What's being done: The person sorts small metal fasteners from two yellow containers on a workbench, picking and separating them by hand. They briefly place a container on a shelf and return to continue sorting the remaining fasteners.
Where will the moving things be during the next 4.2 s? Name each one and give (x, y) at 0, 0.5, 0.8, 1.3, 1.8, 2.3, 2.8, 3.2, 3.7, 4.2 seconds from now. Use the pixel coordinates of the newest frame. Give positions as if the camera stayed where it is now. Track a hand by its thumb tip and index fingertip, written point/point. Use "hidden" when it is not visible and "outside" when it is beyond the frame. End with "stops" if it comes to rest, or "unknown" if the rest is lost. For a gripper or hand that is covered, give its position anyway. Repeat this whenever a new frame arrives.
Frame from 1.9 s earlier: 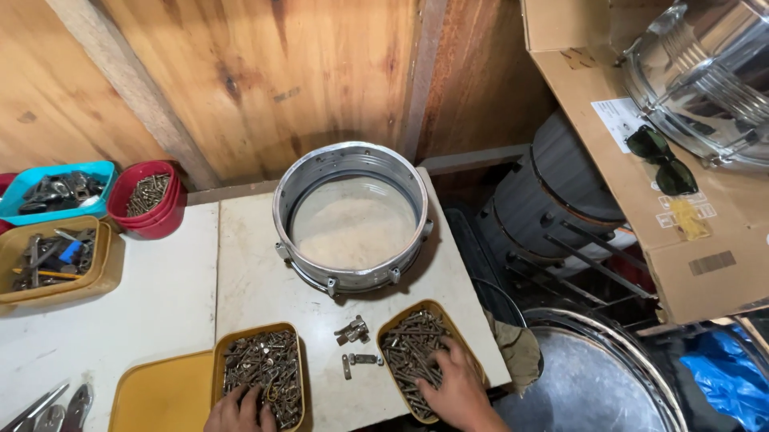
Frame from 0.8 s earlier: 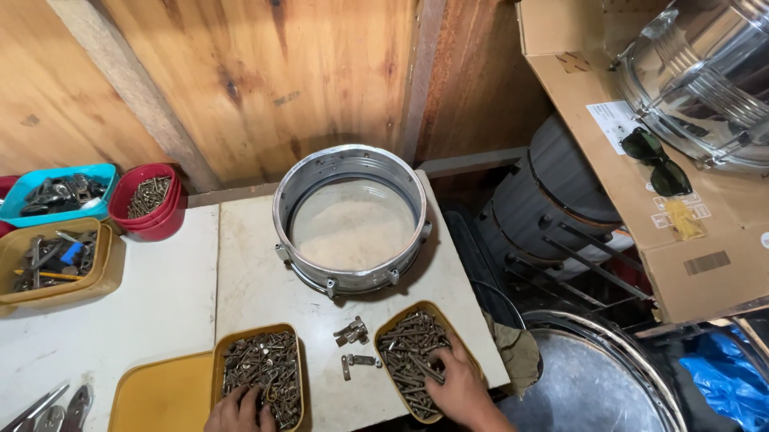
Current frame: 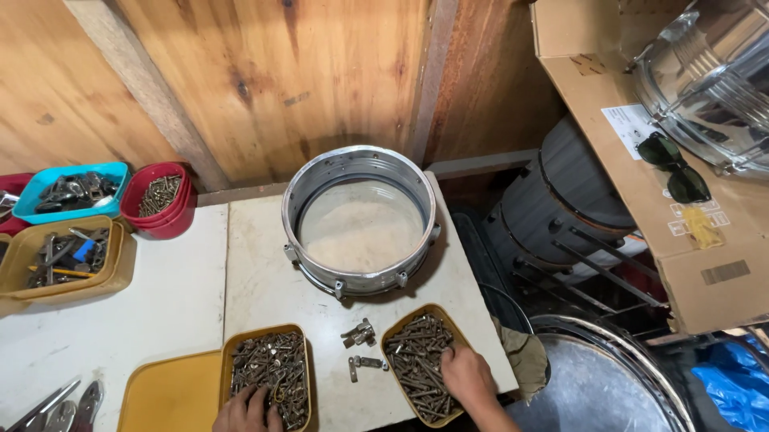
small flat dark metal piece: hidden hidden hidden (453, 363) (446, 365) (395, 390) (372, 369) (360, 369) (342, 378) (343, 380)
left hand: (275, 405)/(265, 383) (276, 405)/(266, 383) (278, 405)/(267, 384) (276, 406)/(267, 384) (310, 397)/(301, 379) (408, 405)/(403, 373) (376, 377)/(378, 361) (364, 375)/(371, 364) (346, 389)/(351, 376) (345, 386)/(350, 375)
right hand: (449, 349)/(450, 363) (443, 338)/(444, 348) (451, 339)/(446, 349) (458, 350)/(463, 362) (456, 359)/(471, 371) (430, 371)/(429, 375) (475, 347)/(487, 377) (476, 367)/(476, 333) (472, 376)/(458, 350) (470, 364)/(466, 340)

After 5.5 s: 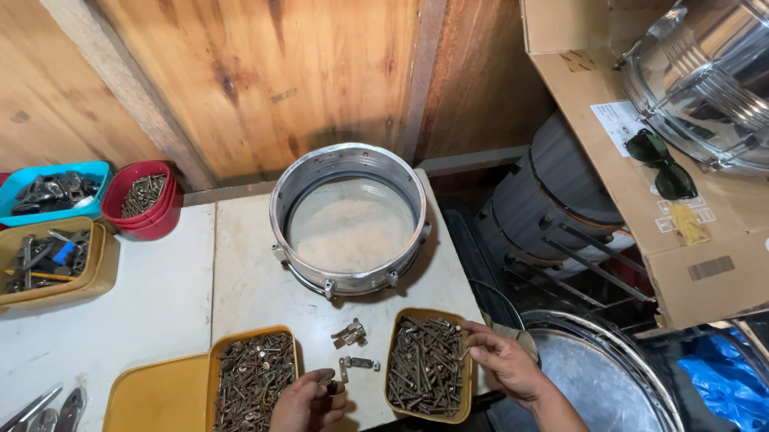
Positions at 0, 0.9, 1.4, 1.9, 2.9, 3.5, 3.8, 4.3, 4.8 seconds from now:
small flat dark metal piece: (324, 378) (348, 392) hidden hidden hidden hidden hidden hidden hidden
left hand: (324, 388)/(331, 373) (362, 395)/(362, 395) (130, 221)/(139, 231) (223, 330)/(224, 330) (370, 416)/(378, 376) (389, 411)/(393, 381) (386, 412)/(392, 379) (386, 412)/(393, 378) (375, 417)/(391, 377)
right hand: (470, 350)/(466, 347) (367, 385)/(366, 377) unknown

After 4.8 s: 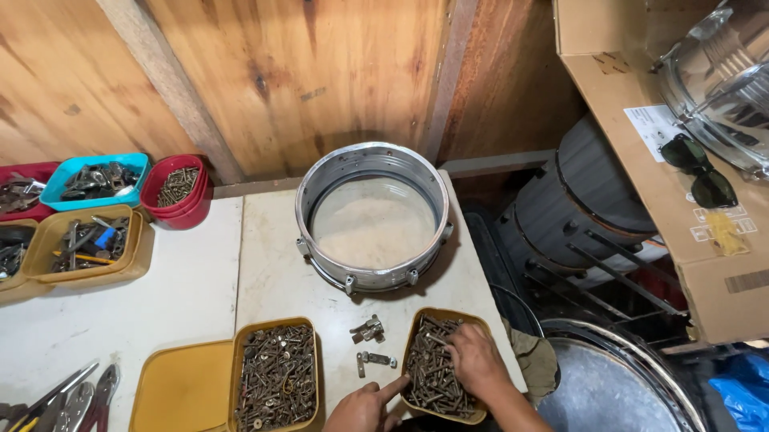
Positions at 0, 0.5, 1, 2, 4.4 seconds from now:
yellow container of long dark screws: (445, 365) (445, 361) (445, 364) (445, 368) (448, 346)
left hand: (391, 410)/(409, 373) (392, 413)/(408, 373) (401, 408)/(408, 368) (390, 413)/(406, 369) (356, 381)/(359, 354)
right hand: (448, 347)/(448, 340) (431, 349)/(416, 327) (449, 347)/(452, 342) (436, 326)/(432, 326) (424, 381)/(407, 365)

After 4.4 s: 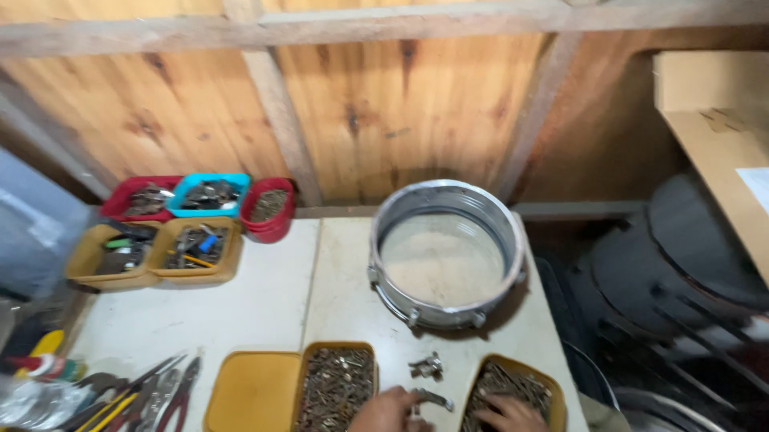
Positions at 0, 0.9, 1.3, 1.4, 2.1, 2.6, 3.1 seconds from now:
yellow container of long dark screws: (513, 400) (511, 398) (513, 391) (513, 392) (513, 393) (509, 387) (501, 376)
left hand: (420, 419)/(423, 391) (453, 397)/(452, 375) (484, 431)/outside outside (464, 404)/(458, 420) (457, 398)/(451, 417) (451, 386)/(448, 406)
right hand: outside/(466, 412) (497, 393)/(500, 376) (473, 410)/(469, 383) (475, 412)/(469, 382) (509, 406)/(498, 381) (504, 420)/(493, 374) (503, 398)/(477, 376)

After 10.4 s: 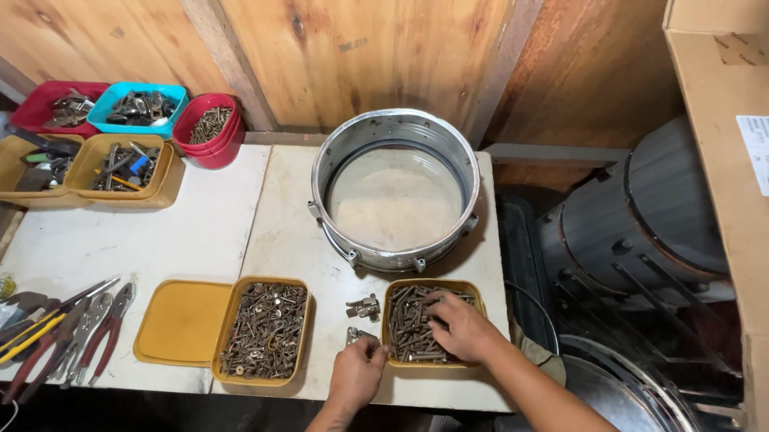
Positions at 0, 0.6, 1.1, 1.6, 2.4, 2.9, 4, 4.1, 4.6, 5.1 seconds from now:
left hand: (385, 346)/(380, 351) (386, 345)/(382, 350) (384, 345)/(381, 352) (386, 345)/(380, 351) (387, 345)/(380, 351) (386, 345)/(381, 351) (386, 345)/(381, 351) (384, 346)/(380, 351) (385, 347)/(381, 353) (407, 347)/(401, 334)
right hand: (431, 323)/(426, 314) (452, 317)/(429, 304) (426, 351)/(407, 335) (420, 343)/(412, 328) (403, 314)/(402, 295) (460, 301)/(457, 289) (418, 334)/(405, 331) (407, 347)/(393, 345) (441, 331)/(416, 328) (467, 316)/(467, 311)

